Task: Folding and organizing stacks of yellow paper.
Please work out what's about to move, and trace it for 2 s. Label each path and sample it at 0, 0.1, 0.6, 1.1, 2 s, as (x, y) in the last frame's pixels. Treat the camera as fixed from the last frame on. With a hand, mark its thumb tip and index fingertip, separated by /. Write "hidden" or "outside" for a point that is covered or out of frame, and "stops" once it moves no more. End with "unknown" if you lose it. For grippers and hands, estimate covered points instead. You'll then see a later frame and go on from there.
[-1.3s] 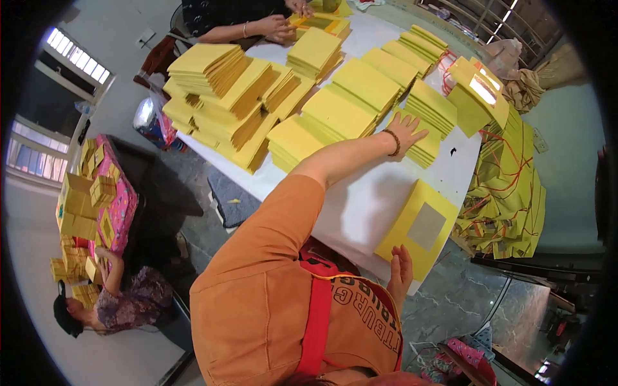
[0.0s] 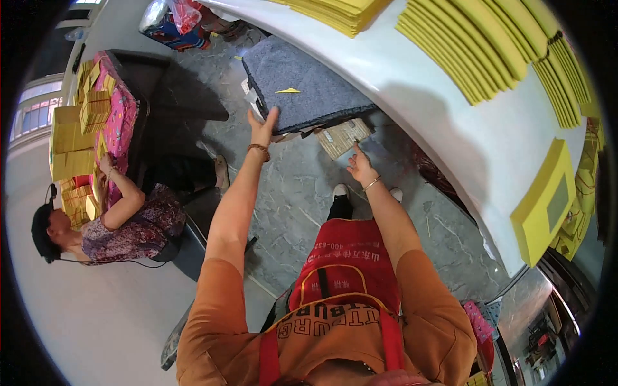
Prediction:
stool with grey fuzzy cushion: (307, 85) (305, 87) (308, 94) (335, 153) (355, 183)
left hand: (277, 107)/(251, 111) (279, 109)/(253, 108) (275, 127)/(262, 118) (311, 200)/(293, 186) (345, 233)/(354, 226)
right hand: (353, 141)/(353, 150) (351, 135)/(353, 145) (352, 137)/(344, 143) (369, 187)/(368, 188) (382, 220)/(383, 218)

